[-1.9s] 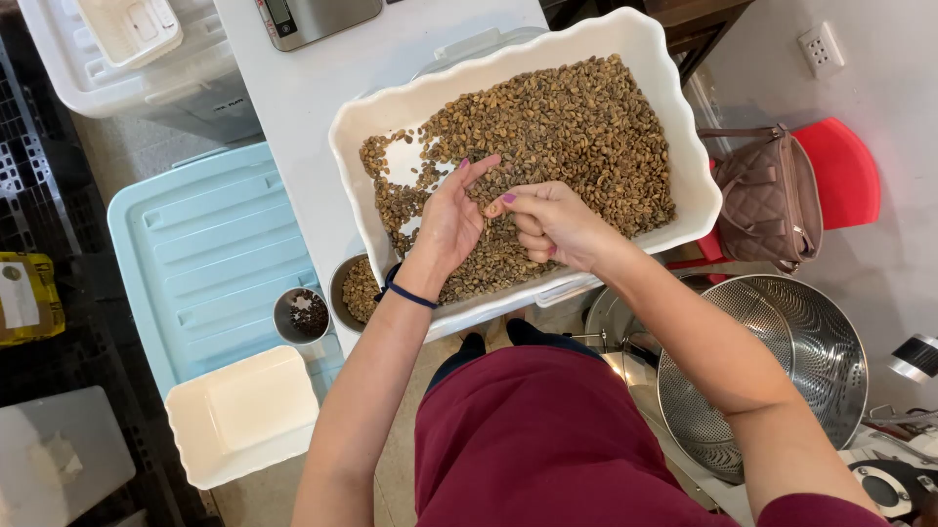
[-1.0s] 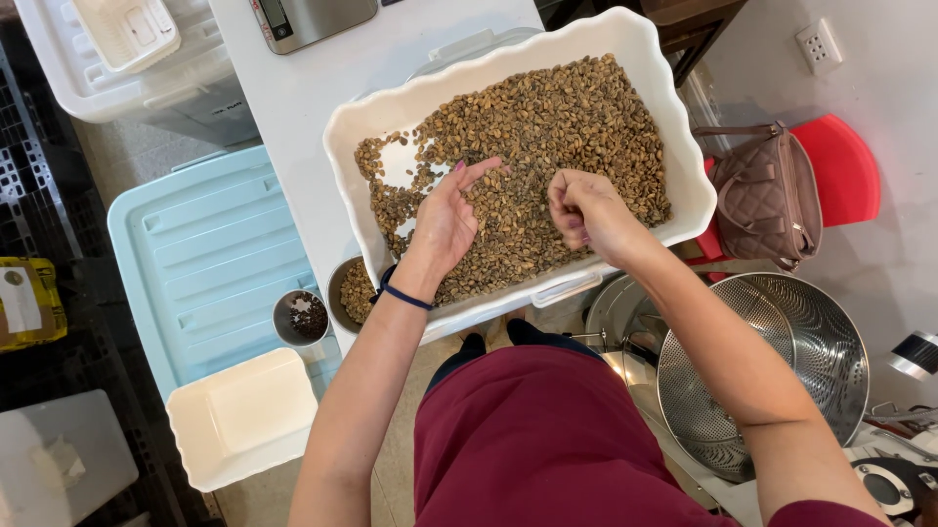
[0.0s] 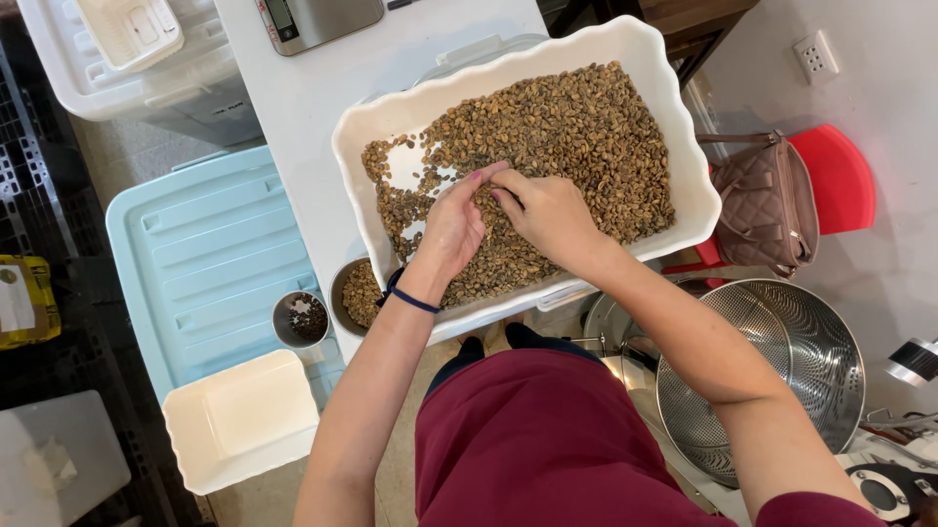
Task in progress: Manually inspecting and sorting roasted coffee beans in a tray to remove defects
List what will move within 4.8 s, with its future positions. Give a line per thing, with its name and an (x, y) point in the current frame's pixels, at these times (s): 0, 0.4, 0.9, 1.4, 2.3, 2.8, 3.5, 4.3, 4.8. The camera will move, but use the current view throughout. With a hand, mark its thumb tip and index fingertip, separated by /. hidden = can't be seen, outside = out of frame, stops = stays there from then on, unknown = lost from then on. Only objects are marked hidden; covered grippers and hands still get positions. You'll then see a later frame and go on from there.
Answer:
left hand: (479, 174)/(499, 163) (476, 175)/(499, 165) (473, 163)/(504, 159) (473, 168)/(494, 159) (422, 155)/(387, 135) (489, 140)/(491, 123) (496, 160)/(526, 157) (474, 166)/(508, 162) (471, 168)/(501, 165)
right hand: (502, 189)/(494, 186) (507, 187)/(500, 188) (526, 178)/(511, 194) (497, 190)/(487, 188) (602, 190)/(588, 208) (609, 210)/(593, 226) (590, 210)/(579, 220) (531, 235)/(515, 226) (578, 193)/(565, 179)

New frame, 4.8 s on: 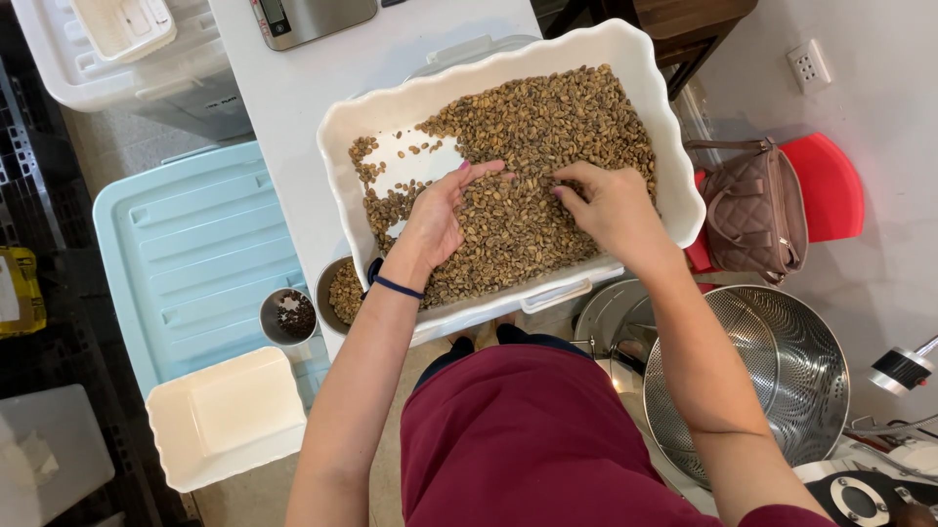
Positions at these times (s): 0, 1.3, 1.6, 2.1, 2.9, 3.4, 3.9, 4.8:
left hand: (460, 167)/(490, 164) (459, 166)/(487, 163) (458, 167)/(484, 165) (462, 167)/(487, 164) (472, 165)/(505, 158) (469, 150)/(495, 145) (419, 174)/(435, 154) (398, 213)/(418, 199)
right hand: (566, 194)/(553, 180) (518, 184)/(510, 189) (516, 191)/(514, 193) (520, 192)/(505, 210) (477, 203)/(473, 197) (478, 196)/(477, 199) (496, 189)/(497, 198) (447, 226)/(463, 223)

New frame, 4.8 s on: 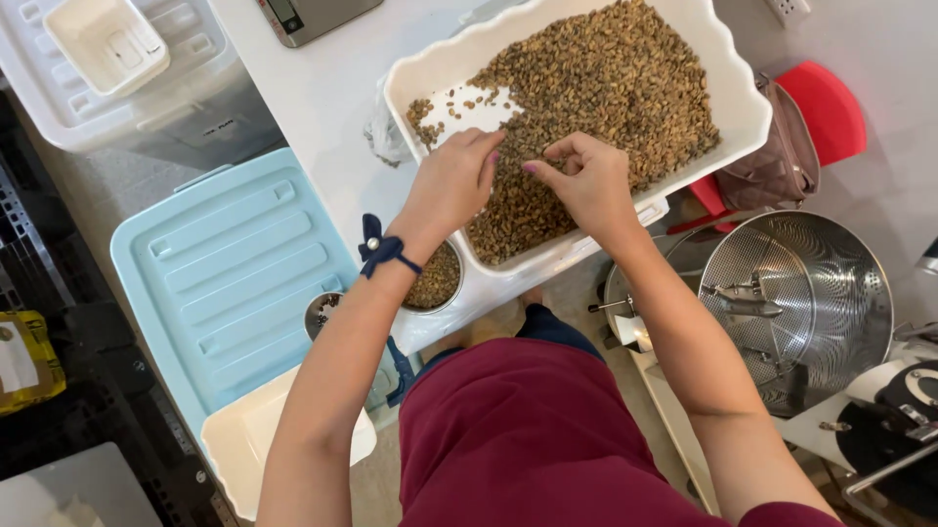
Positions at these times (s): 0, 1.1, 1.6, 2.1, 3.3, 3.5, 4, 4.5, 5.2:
left hand: (491, 153)/(504, 139) (497, 151)/(472, 97) (612, 158)/(540, 102) (598, 108)/(556, 66) (558, 86)/(526, 99) (561, 79)/(533, 90) (544, 88)/(516, 102) (570, 62)/(528, 91) (573, 61)/(532, 88)
right hand: (535, 162)/(550, 157) (401, 297)/(394, 297) (569, 303)/(542, 301) (642, 131)/(644, 59) (608, 76)/(602, 78) (596, 101)/(587, 103) (590, 108)/(583, 104) (600, 96)/(594, 99) (605, 95)/(597, 99)

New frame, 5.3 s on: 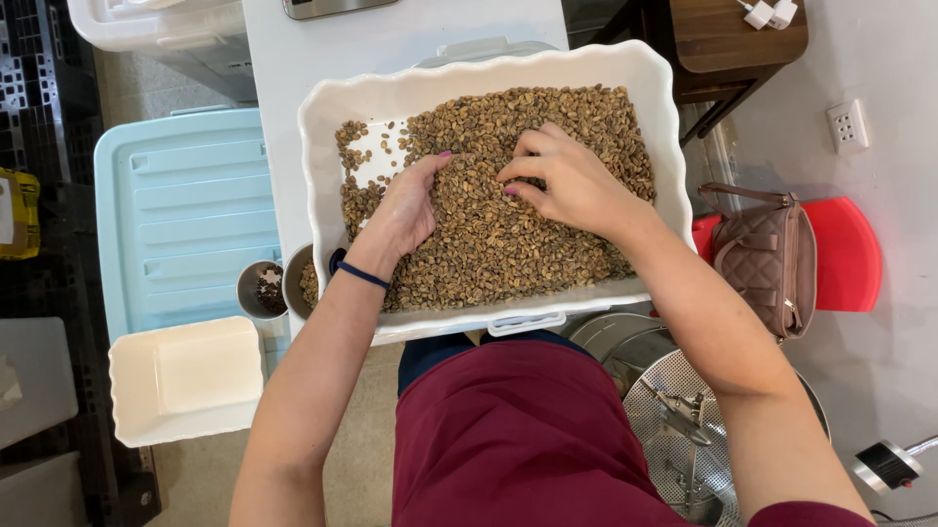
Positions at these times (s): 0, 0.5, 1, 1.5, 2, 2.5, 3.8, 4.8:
small clear plastic bag: hidden hidden hidden (261, 131) (293, 127) (343, 123) hidden hidden
left hand: (458, 144)/(444, 151) (453, 156)/(446, 156) (465, 181)/(485, 165) (448, 260)/(456, 222) (439, 270)/(454, 231) (429, 266)/(445, 233) (466, 166)/(432, 133) (459, 156)/(491, 166)
right hand: (513, 188)/(508, 184) (503, 189)/(506, 186) (503, 167)/(503, 167) (374, 115)/(385, 129) (300, 101)/(309, 89) (355, 96)/(359, 95) (547, 146)/(547, 117) (522, 185)/(504, 174)

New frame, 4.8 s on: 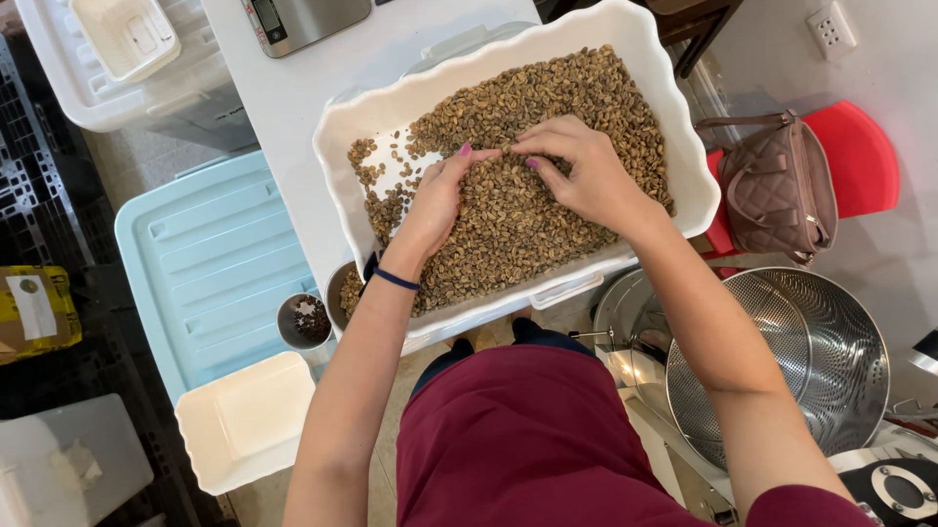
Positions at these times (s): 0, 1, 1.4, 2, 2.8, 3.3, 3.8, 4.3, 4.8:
right hand: (531, 159)/(512, 153) (526, 176)/(520, 179) (571, 164)/(537, 143) (496, 188)/(486, 184) (485, 200)/(467, 193) (496, 192)/(484, 194) (472, 192)/(457, 191) (528, 173)/(504, 180) (509, 243)/(488, 232)

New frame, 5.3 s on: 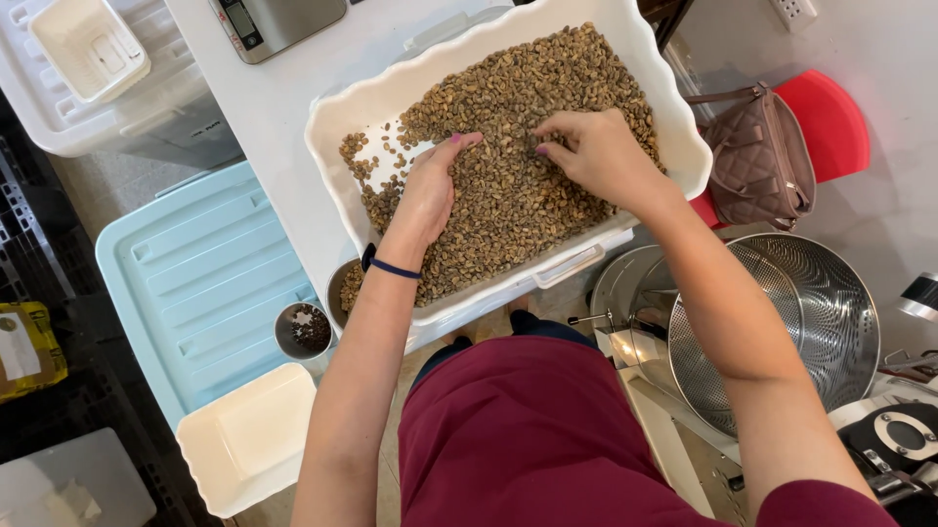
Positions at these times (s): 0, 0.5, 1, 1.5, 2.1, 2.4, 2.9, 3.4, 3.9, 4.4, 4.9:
right hand: (549, 147)/(537, 137) (544, 188)/(526, 186) (529, 187)/(519, 194) (543, 166)/(517, 166) (554, 180)/(520, 165) (543, 167)/(534, 167) (526, 185)/(514, 185) (526, 179)/(518, 182) (559, 151)/(557, 159) (522, 194)/(509, 192) (515, 182)/(508, 184)

